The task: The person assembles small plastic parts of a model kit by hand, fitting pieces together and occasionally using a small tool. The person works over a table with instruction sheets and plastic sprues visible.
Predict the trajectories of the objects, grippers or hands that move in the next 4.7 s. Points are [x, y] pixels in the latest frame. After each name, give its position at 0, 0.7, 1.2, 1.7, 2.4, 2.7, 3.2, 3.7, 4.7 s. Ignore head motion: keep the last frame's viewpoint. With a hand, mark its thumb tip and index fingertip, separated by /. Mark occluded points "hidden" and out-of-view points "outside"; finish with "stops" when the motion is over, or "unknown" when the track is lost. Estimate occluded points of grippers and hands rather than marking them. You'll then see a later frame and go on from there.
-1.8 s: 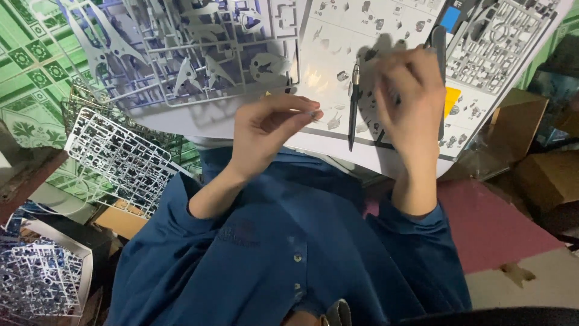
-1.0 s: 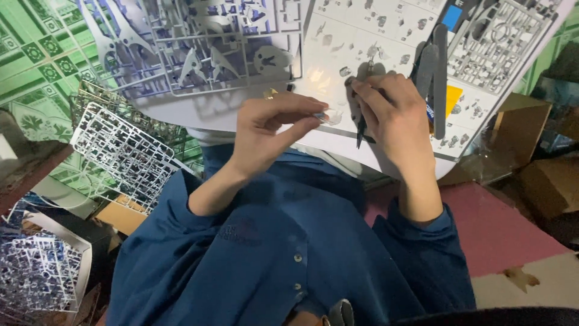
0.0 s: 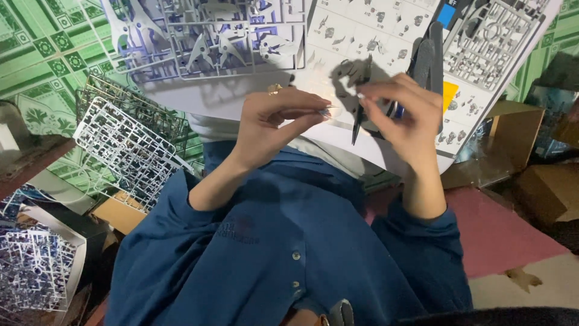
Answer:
small grey-white model assembly: [325, 111] [387, 129] [389, 130] [369, 119] [360, 122] [382, 132] [391, 148] [369, 153] [392, 156]
tiny white plastic piece: [360, 95] [401, 133] [395, 131] hidden hidden hidden hidden hidden hidden
left hand: [316, 119]/[322, 104] [370, 137]/[381, 119] [377, 137]/[385, 120] [355, 126]/[362, 114] [343, 123]/[348, 112] [373, 138]/[382, 122] [377, 169]/[390, 146] [352, 181]/[364, 154] [380, 170]/[389, 152]
right hand: [362, 100]/[368, 91] [406, 134]/[415, 126] [398, 132]/[408, 129] [378, 131]/[395, 132] [377, 138]/[387, 130] [388, 137]/[400, 128] [402, 152]/[411, 143] [390, 150]/[397, 139] [409, 157]/[415, 150]

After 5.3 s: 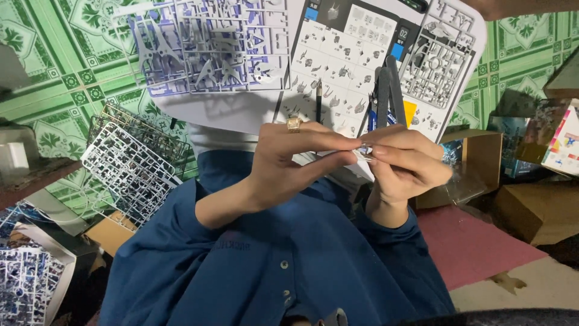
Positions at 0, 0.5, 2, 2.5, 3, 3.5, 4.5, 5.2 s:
small grey-white model assembly: [365, 151] [362, 140] [362, 138] [355, 142] [351, 146] [347, 145] [346, 131] [307, 151]
left hand: [351, 161]/[356, 143] [351, 144]/[359, 132] [349, 144]/[354, 130] [349, 156]/[355, 138] [338, 154]/[343, 145] [334, 144]/[341, 128] [328, 130]/[339, 120] [298, 157]/[303, 144]
right hand: [369, 151]/[378, 147] [370, 146]/[377, 138] [367, 140]/[375, 130] [358, 151]/[372, 135] [350, 151]/[371, 131] [349, 147]/[368, 130] [345, 139]/[359, 121] [310, 155]/[316, 139]

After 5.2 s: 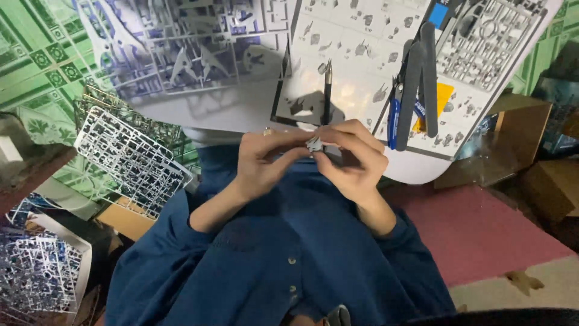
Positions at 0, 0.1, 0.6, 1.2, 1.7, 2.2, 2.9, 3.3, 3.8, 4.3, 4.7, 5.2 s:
small grey-white model assembly: [314, 144] [310, 142] [297, 116] [314, 127] [340, 139] [349, 140] [356, 151] [357, 158] [358, 163] [362, 168] [370, 164] [373, 140]
small white armor piece: hidden hidden hidden [348, 100] [369, 143] [368, 146] [366, 155] [365, 160] hidden hidden hidden hidden
left hand: [303, 149]/[309, 134] [301, 147]/[306, 130] [285, 117]/[296, 104] [301, 130]/[308, 111] [329, 147]/[331, 128] [336, 147]/[338, 128] [339, 153]/[346, 141] [339, 152]/[343, 147] [341, 165]/[348, 154] [345, 167]/[355, 164] [353, 165]/[365, 159] [358, 138]/[368, 128]
right hand: [316, 149]/[324, 133] [312, 146]/[319, 130] [325, 88]/[327, 68] [353, 101]/[354, 94] [370, 144]/[384, 132] [366, 146]/[382, 132] [379, 151]/[375, 142] [380, 158]/[381, 150] [375, 163]/[384, 155] [377, 167]/[382, 161] [380, 162]/[379, 150] [382, 153]/[390, 142]

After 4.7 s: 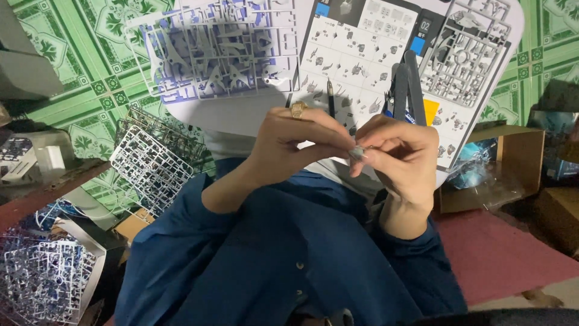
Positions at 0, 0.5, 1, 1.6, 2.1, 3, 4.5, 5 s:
small grey-white model assembly: [356, 153] [357, 134] [353, 131] [361, 133] [370, 172] [374, 136] [332, 124] [271, 124]
left hand: [342, 153]/[349, 144] [345, 132]/[353, 123] [340, 135]/[347, 123] [349, 133]/[351, 123] [356, 166]/[362, 155] [356, 140]/[361, 126] [328, 131]/[334, 114] [268, 129]/[269, 117]
right hand: [365, 154]/[365, 145] [366, 145]/[372, 136] [365, 138]/[375, 135] [363, 141]/[374, 139] [389, 193]/[411, 182] [381, 139]/[389, 129] [348, 123]/[342, 123] [370, 80]/[370, 69]

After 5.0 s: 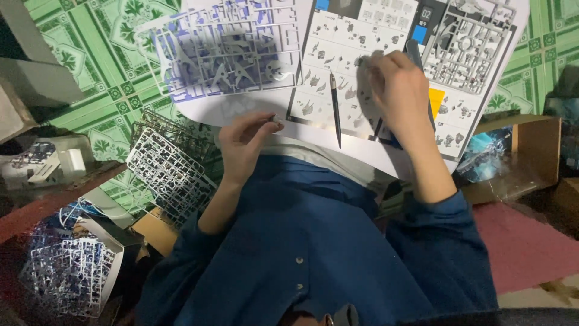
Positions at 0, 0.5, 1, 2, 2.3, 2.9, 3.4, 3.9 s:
small grey-white model assembly: [274, 120] [312, 95] [456, 44] outside [499, 7] outside outside [517, 23]
left hand: [271, 125]/[272, 113] [315, 110]/[316, 85] [441, 79]/[483, 14] [488, 42]/outside [478, 34]/outside [483, 28]/outside [479, 17]/outside [480, 38]/[519, 4]
right hand: [372, 75]/[372, 64] [383, 61]/[386, 57] [479, 37]/[509, 15] [495, 29]/[549, 3] [490, 30]/[541, 12] [493, 22]/[538, 11] [497, 19]/outside [484, 38]/outside

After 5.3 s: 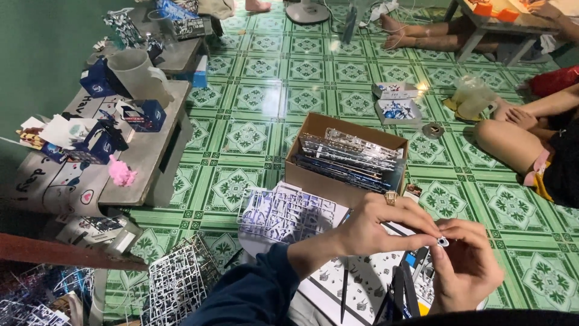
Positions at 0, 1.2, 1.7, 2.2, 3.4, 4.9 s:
small grey-white model assembly: [442, 242] [446, 240] [442, 243] [442, 243] [444, 245] [438, 253]
left hand: [427, 242]/[430, 234] [429, 245]/[437, 230] [425, 245]/[431, 235] [427, 242]/[433, 231] [430, 248]/[435, 230] [426, 254]/[428, 242]
right hand: [433, 242]/[444, 233] [443, 242]/[451, 235] [431, 241]/[447, 234] [432, 244]/[448, 233] [443, 253]/[457, 244] [432, 255]/[446, 241]

